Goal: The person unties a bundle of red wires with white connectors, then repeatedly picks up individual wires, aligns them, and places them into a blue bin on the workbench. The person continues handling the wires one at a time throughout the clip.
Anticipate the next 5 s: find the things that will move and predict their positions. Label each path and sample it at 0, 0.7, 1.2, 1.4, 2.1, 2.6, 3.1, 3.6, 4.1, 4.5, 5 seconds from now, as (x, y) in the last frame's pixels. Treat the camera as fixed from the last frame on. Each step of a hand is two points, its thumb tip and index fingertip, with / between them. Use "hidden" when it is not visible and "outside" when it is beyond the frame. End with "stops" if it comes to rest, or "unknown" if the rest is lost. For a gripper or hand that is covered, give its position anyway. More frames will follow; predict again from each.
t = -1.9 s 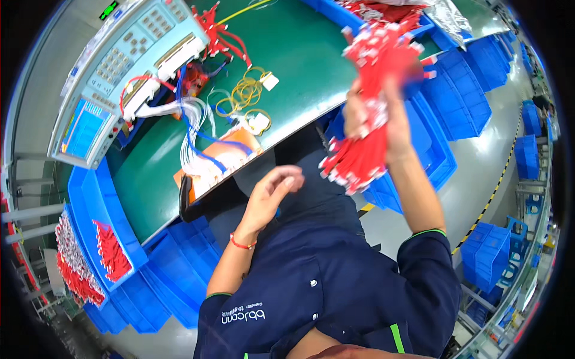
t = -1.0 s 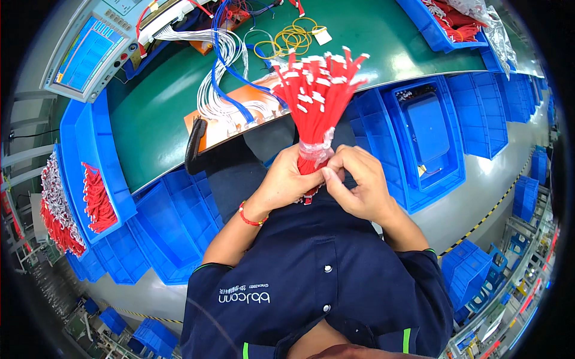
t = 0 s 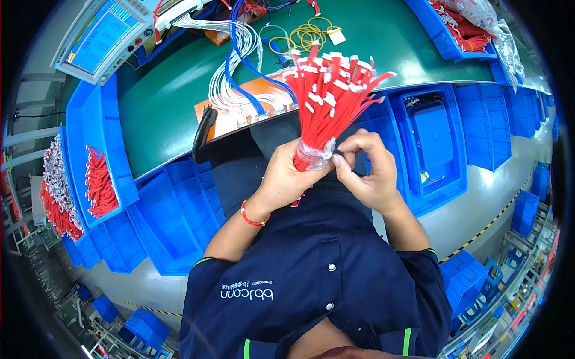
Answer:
bundle of red wires with white connectors: (319, 133) (324, 132) (314, 130) (313, 128) (313, 126) (314, 125) (319, 129) (315, 130) (312, 129) (306, 129) (312, 129)
clear plastic tie strip: (317, 153) (326, 153) (313, 147) (318, 146) (326, 144) (325, 143) (328, 152) (324, 150) (317, 152) (312, 152) (317, 149)
left hand: (331, 168)/(331, 148) (337, 164)/(334, 147) (328, 161)/(326, 148) (331, 158)/(328, 144) (333, 157)/(327, 137) (331, 155)/(326, 136) stops
right hand: (336, 162)/(342, 153) (349, 153)/(350, 145) (333, 157)/(329, 148) (352, 145)/(348, 141) (346, 151)/(352, 132) (337, 143)/(341, 136) (351, 162)/(349, 158) (349, 154)/(349, 139) (338, 158)/(344, 155) (339, 161)/(332, 159) (332, 155)/(334, 145)

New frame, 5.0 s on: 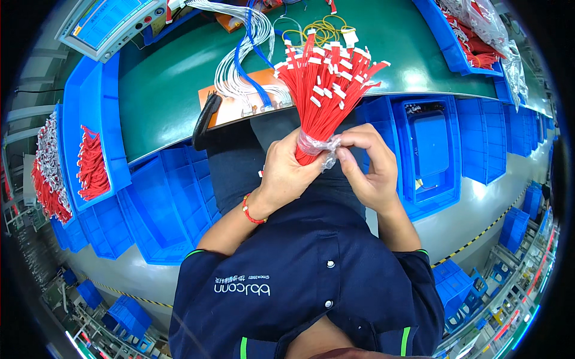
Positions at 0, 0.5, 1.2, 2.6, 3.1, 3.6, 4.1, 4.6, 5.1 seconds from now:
bundle of red wires with white connectors: (317, 126) (320, 126) (320, 127) (318, 126) (331, 133) (328, 133) (319, 125) (319, 125) (313, 123)
clear plastic tie strip: (322, 145) (328, 142) (327, 144) (325, 146) (340, 149) (323, 156) (325, 143) stops
left hand: (329, 154)/(326, 134) (337, 157)/(333, 141) (331, 150)/(329, 127) (328, 150)/(311, 127) (335, 159)/(320, 133) (333, 158)/(322, 134) (328, 151)/(319, 129) (329, 150)/(317, 128) (324, 147)/(316, 124)
right hand: (336, 154)/(339, 143) (343, 148)/(347, 140) (340, 153)/(349, 146) (337, 155)/(339, 152) (362, 154)/(369, 149) (340, 163)/(348, 159) (350, 154)/(358, 149) (340, 151)/(347, 142) (347, 145)/(354, 135)

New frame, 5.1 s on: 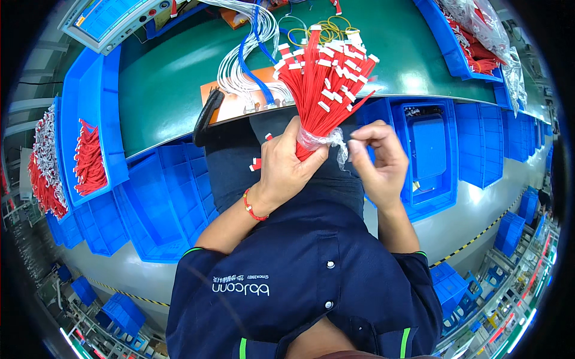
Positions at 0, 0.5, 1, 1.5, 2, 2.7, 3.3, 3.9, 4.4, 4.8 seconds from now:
bundle of red wires with white connectors: (315, 122) (318, 123) (317, 121) (317, 121) (313, 121) (309, 117) (312, 119) (301, 116) (309, 121) (310, 118)
clear plastic tie strip: (325, 139) (327, 138) (326, 140) (328, 138) (320, 143) (326, 131) (326, 133) (316, 130) (320, 134) (319, 139)
left hand: (326, 146)/(318, 123) (329, 145)/(316, 127) (324, 144)/(307, 124) (326, 144)/(312, 128) (323, 146)/(314, 128) (325, 138)/(321, 126) (328, 140)/(315, 124) (316, 135)/(308, 117) (324, 141)/(308, 123) (322, 143)/(319, 129)
right hand: (349, 144)/(356, 135) (348, 141)/(355, 134) (347, 154)/(346, 145) (338, 142)/(343, 128) (336, 158)/(335, 147) (352, 136)/(355, 129) (347, 137)/(348, 129) (333, 144)/(328, 134) (337, 134)/(331, 122) (339, 149)/(337, 138)

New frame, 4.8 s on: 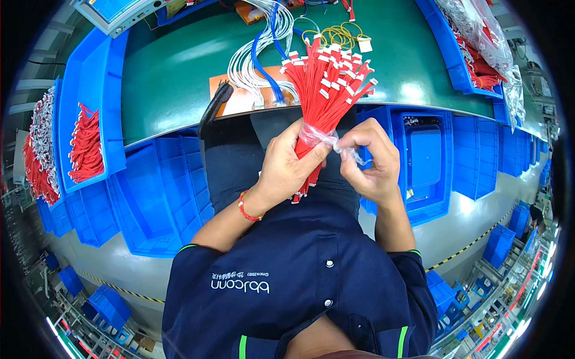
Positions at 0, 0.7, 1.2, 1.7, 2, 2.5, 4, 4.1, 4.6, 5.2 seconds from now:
bundle of red wires with white connectors: (318, 119) (330, 128) (335, 133) (320, 132) (320, 132) (296, 118) (331, 140) (333, 141) (332, 146) (347, 202)
clear plastic tie strip: (327, 140) (334, 148) (344, 155) (331, 147) (331, 146) (311, 125) (334, 166) (337, 166) (341, 176) (340, 200)
left hand: (328, 144)/(326, 131) (339, 145)/(340, 140) (344, 157)/(344, 133) (337, 152)/(337, 139) (336, 151)/(336, 138) (313, 130)/(316, 129) (337, 160)/(343, 138) (338, 164)/(343, 135) (335, 164)/(331, 138) (330, 219)/(378, 177)
right hand: (345, 151)/(345, 141) (359, 170)/(358, 168) (355, 174)/(357, 166) (350, 148)/(356, 139) (346, 151)/(354, 143) (390, 137)/(397, 133) (346, 177)/(353, 161) (342, 174)/(353, 166) (331, 225)/(319, 161) (365, 134)/(354, 120)

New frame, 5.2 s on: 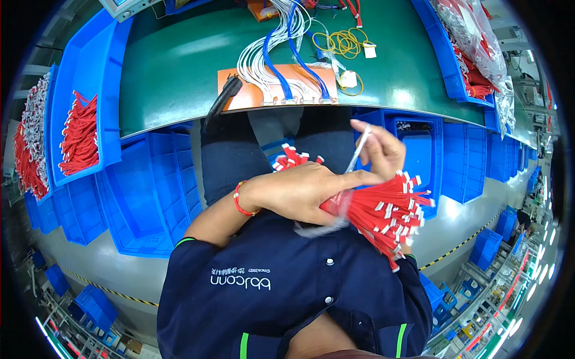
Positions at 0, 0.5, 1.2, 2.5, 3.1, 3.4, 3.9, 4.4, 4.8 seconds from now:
bundle of red wires with white connectors: (350, 199) (339, 154) (255, 161) (330, 153) (266, 172) (268, 165) (287, 158) (284, 153) (287, 151)
clear plastic tie strip: (343, 197) (418, 187) (417, 56) (345, 26) stops
left hand: (332, 216)/(380, 176) (338, 181)/(347, 115) (265, 190)/(272, 165) (340, 178)/(339, 148) (242, 140)/(245, 142) (247, 143)/(251, 134) (268, 146)/(274, 139) (278, 155)/(290, 138) (256, 164)/(264, 161)
right hand: (366, 135)/(355, 122) (477, 204)/(467, 195) (467, 45)/(459, 39) (364, 140)/(323, 112) (285, 189)/(280, 164) (292, 191)/(282, 180) (304, 178)/(296, 168) (307, 177)/(299, 158) (314, 156)/(305, 136)

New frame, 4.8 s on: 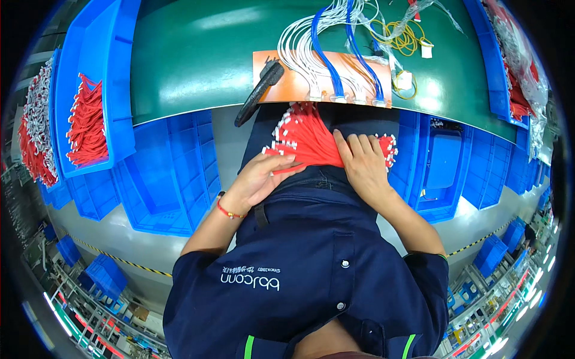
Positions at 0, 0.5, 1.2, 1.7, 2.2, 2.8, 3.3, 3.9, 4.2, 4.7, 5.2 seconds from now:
bundle of red wires with white connectors: (323, 146) (335, 145) (352, 139) stops
single red wire with white connectors: hidden hidden (323, 168) (321, 154) (331, 164) (334, 163) (335, 165) (345, 163) (342, 163) (307, 192) (306, 168)
left hand: (288, 156)/(298, 153) (264, 137)/(268, 130) (314, 136)/(325, 118) (308, 111)/(322, 128) (307, 110)/(326, 120) (307, 110)/(323, 114) (299, 110)/(317, 109) (311, 104)/(335, 114) (313, 104)/(335, 119) (308, 152)/(318, 161) (307, 135)/(317, 114)
right hand: (350, 151)/(342, 129) (316, 137)/(326, 119) (322, 148)/(315, 153) (347, 160)/(342, 154) (373, 133)/(363, 129) (376, 116)/(366, 121) (380, 115)/(370, 115) (378, 121)/(361, 120) (379, 112)/(359, 117) (325, 129)/(326, 120) (329, 139)/(323, 147)

